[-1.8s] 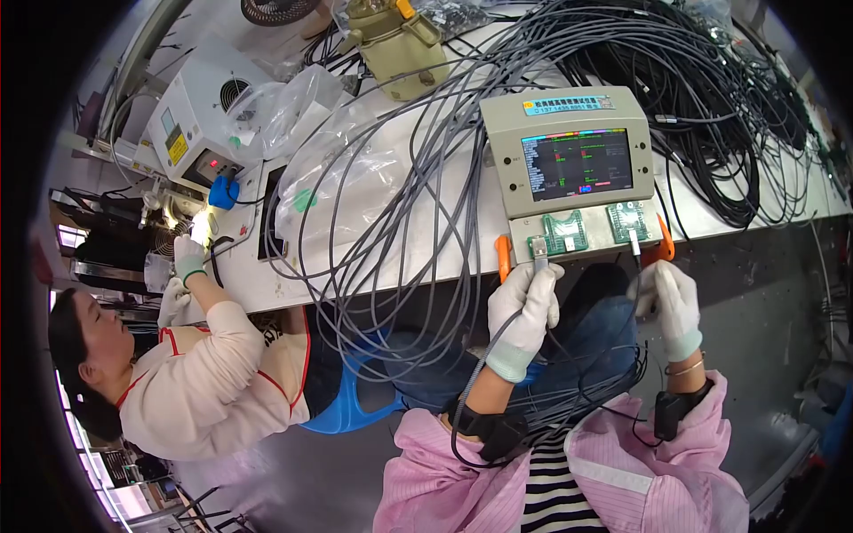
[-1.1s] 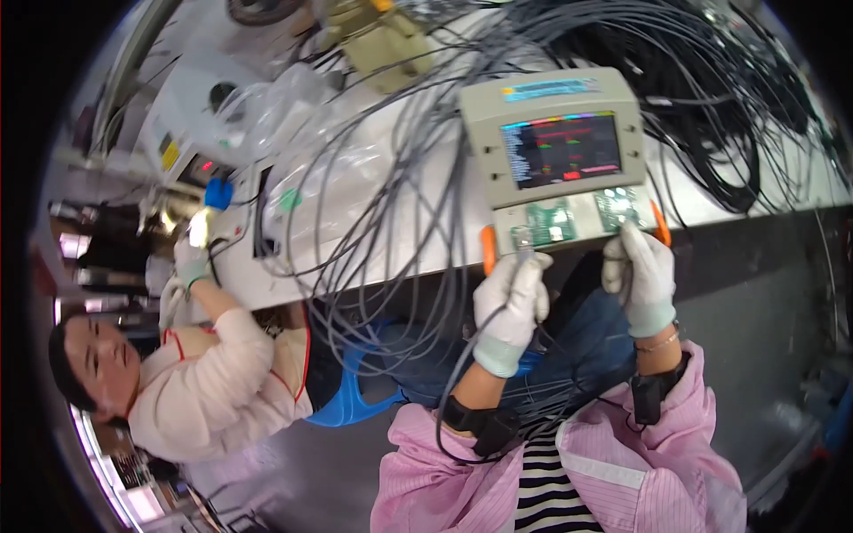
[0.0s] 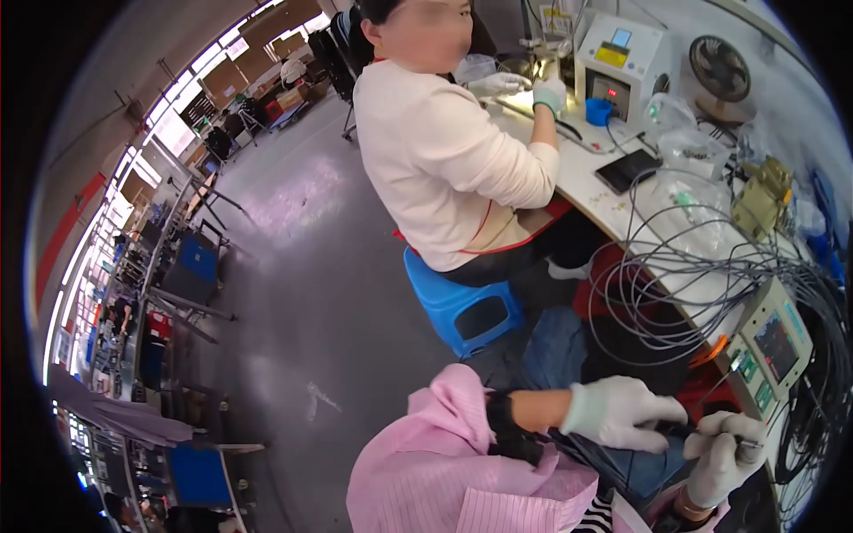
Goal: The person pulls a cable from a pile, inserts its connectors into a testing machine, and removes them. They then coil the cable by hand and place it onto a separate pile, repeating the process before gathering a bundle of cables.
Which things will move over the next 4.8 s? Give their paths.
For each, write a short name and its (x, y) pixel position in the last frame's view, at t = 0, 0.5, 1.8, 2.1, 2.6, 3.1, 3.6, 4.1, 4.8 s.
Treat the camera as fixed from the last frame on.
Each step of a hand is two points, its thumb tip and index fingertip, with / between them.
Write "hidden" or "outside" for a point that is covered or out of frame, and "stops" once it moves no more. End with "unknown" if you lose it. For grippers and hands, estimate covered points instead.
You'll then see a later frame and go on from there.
grey cable with connectors: (682, 426) (693, 428) (712, 423) (697, 468) (756, 439) (753, 445) (747, 460) (682, 487) (758, 413)
left hand: (659, 439)/(679, 418) (663, 455)/(651, 453) (730, 372)/(724, 393) (730, 405)/(716, 416) (734, 421)/(725, 432) (690, 421)/(717, 392) (699, 442)/(737, 406) (589, 394)/(594, 385) (609, 290)/(606, 282)
right hand: (729, 431)/(729, 424) (794, 450)/(793, 446) (749, 453)/(738, 445) (726, 450)/(717, 450) (812, 446)/(817, 419) unknown

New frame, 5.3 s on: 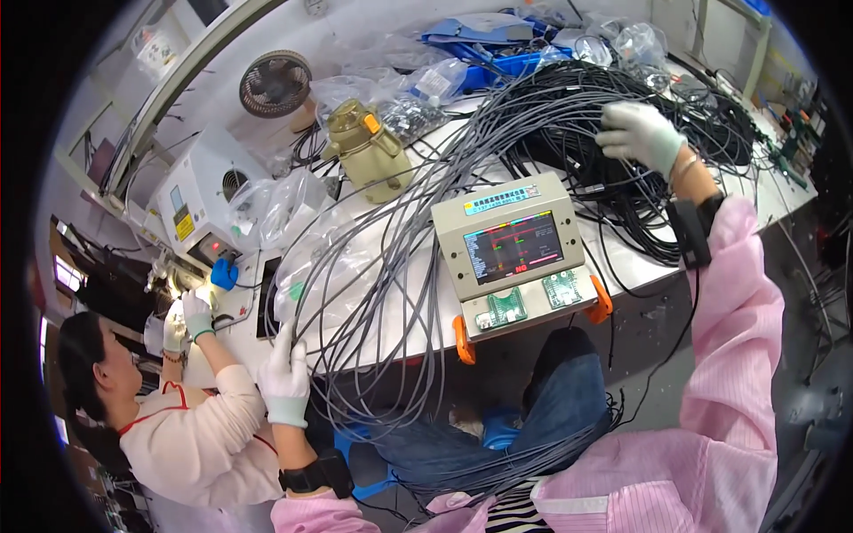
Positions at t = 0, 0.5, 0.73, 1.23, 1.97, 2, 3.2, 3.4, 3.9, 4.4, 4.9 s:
grey cable with connectors: hidden hidden (706, 181) (744, 79) (552, 400) (560, 399) (533, 211) (518, 205) (522, 186) (482, 196) (487, 200)
left hand: (301, 341)/(295, 321) (319, 322)/(305, 288) (335, 367)/(321, 332) (341, 408)/(326, 380) (545, 412)/(565, 373) (548, 415)/(568, 377) (439, 437)/(415, 395) (432, 438)/(409, 398) (416, 435)/(402, 403) (384, 451)/(373, 431) (392, 448)/(382, 437)
right hand: (624, 109)/(609, 105) (712, 164)/(706, 163) (716, 198)/(713, 201) (785, 92)/(775, 82) (563, 398)/(549, 388) (582, 351)/(561, 357) (601, 91)/(596, 94) (592, 90)/(586, 91) (594, 83)/(590, 97) (537, 73)/(544, 74) (545, 82)/(551, 81)

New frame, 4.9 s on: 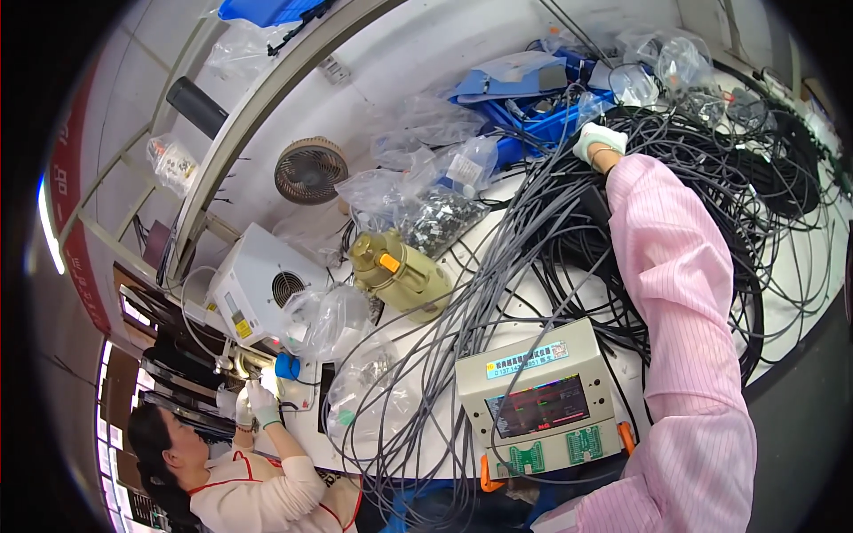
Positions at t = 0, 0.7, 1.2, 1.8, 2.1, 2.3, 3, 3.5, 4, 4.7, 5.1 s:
grey cable with connectors: (533, 293) (545, 306) (566, 202) (475, 500) (543, 424) (550, 404) (423, 495) outside outside (458, 510) outside
left hand: outside outside outside/(396, 527) (426, 480)/(509, 473) (488, 507)/(513, 480) outside/(490, 514) outside outside outside outside/(519, 520) (506, 490)/(522, 499)
right hand: (581, 145)/(589, 140) (580, 114)/(585, 109) (554, 45)/(541, 38) (492, 503)/(457, 509) (656, 338)/(636, 302) (586, 223)/(567, 236) (624, 89)/(630, 93) (727, 127)/(722, 142) outside (523, 525)/(522, 513) (578, 502)/(577, 484)

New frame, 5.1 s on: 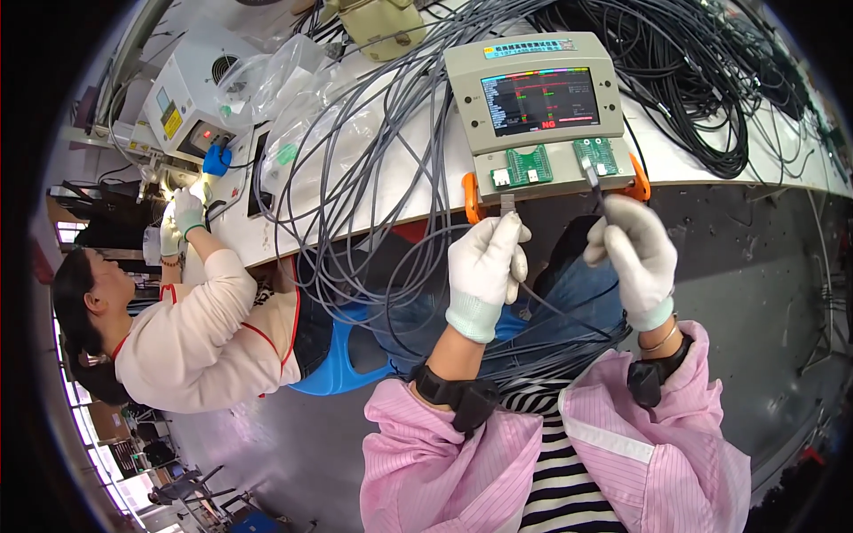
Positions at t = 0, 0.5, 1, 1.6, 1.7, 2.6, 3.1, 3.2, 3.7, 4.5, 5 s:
grey cable with connectors: (546, 304) (562, 288) (567, 289) (568, 290) (565, 291) (544, 276) (362, 417) (412, 434) (515, 345) (526, 322) (513, 280)
left hand: (509, 214)/(525, 238) (505, 199)/(522, 221) (501, 199)/(520, 217) (502, 199)/(521, 215) (501, 201)/(518, 212) (454, 280)/(452, 254) (288, 344)/(244, 338) (396, 389)/(365, 358) (565, 416)/(550, 392) (444, 369)/(454, 381) (476, 354)/(462, 372)
right hand: (604, 234)/(599, 208) (642, 196)/(618, 187) (620, 209)/(600, 220) (609, 188)/(591, 205) (609, 185)/(590, 201) (592, 186)/(588, 215) (613, 365)/(592, 289) (547, 487)/(527, 425) (534, 290)/(543, 295) (598, 279)/(582, 274) (534, 154)/(518, 170)

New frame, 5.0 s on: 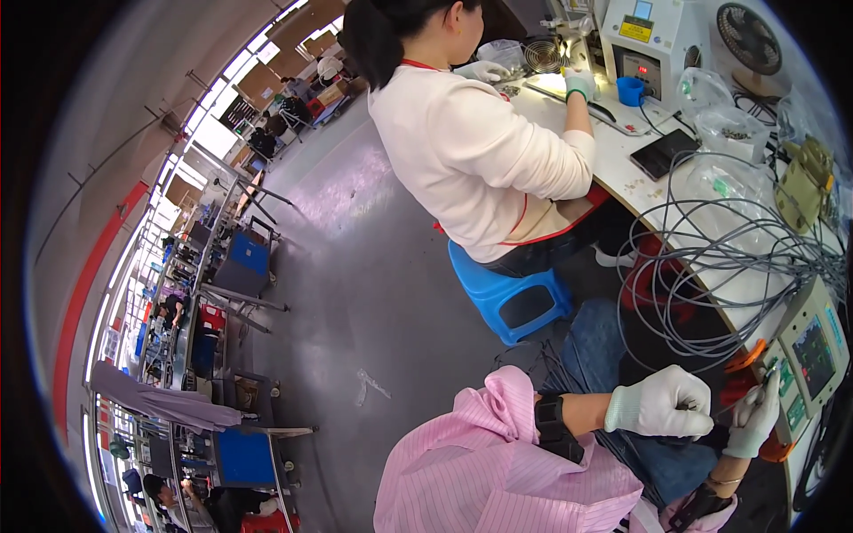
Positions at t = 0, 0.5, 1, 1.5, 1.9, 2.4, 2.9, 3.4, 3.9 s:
grey cable with connectors: (720, 413) (708, 406) (731, 420) (756, 466) (670, 421) (637, 400) (637, 386) (680, 513) hidden
left hand: (703, 427)/(680, 426) (714, 411)/(694, 404) (699, 455)/(717, 427) (646, 405)/(645, 407) (633, 392)/(630, 379) (605, 371)/(606, 366) (545, 321)/(545, 313) (513, 363)/(512, 362) (764, 170)/(761, 175)
right hand: (778, 370)/(764, 366) (735, 403)/(724, 404) (778, 414)/(754, 410) unknown

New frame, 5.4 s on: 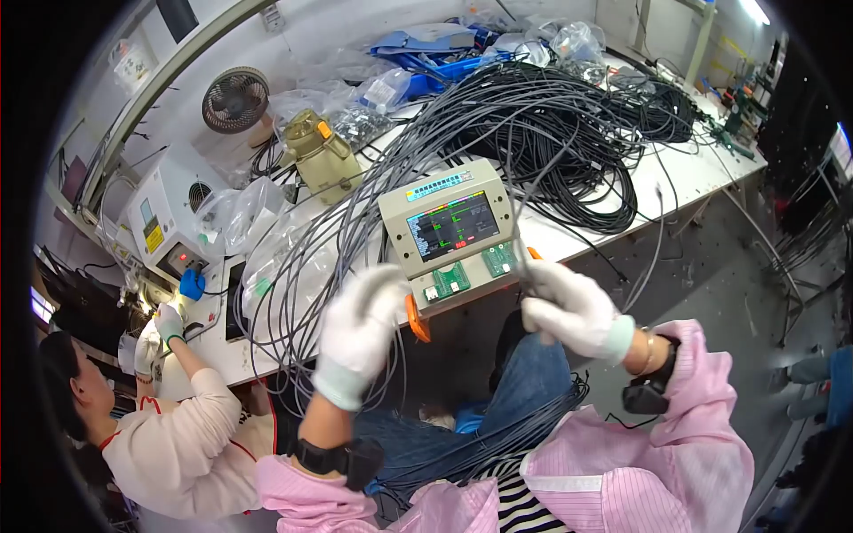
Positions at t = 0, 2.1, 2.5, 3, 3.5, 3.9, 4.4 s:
grey cable with connectors: (517, 233) (531, 327) (547, 347) (538, 410) (452, 447) (445, 447) (384, 433)
left hand: (400, 294)/(395, 271) (473, 414)/(483, 395) (500, 401)/(503, 374) (416, 467)/(415, 456) (418, 479)/(410, 472) (422, 464)/(411, 459) (340, 467)/(335, 460)
right hand: (534, 309)/(518, 282) (647, 163)/(642, 163) (707, 187)/(704, 181) (737, 261)/(740, 253) (516, 427)/(506, 417) (481, 437)/(457, 420) (450, 412)/(433, 404)

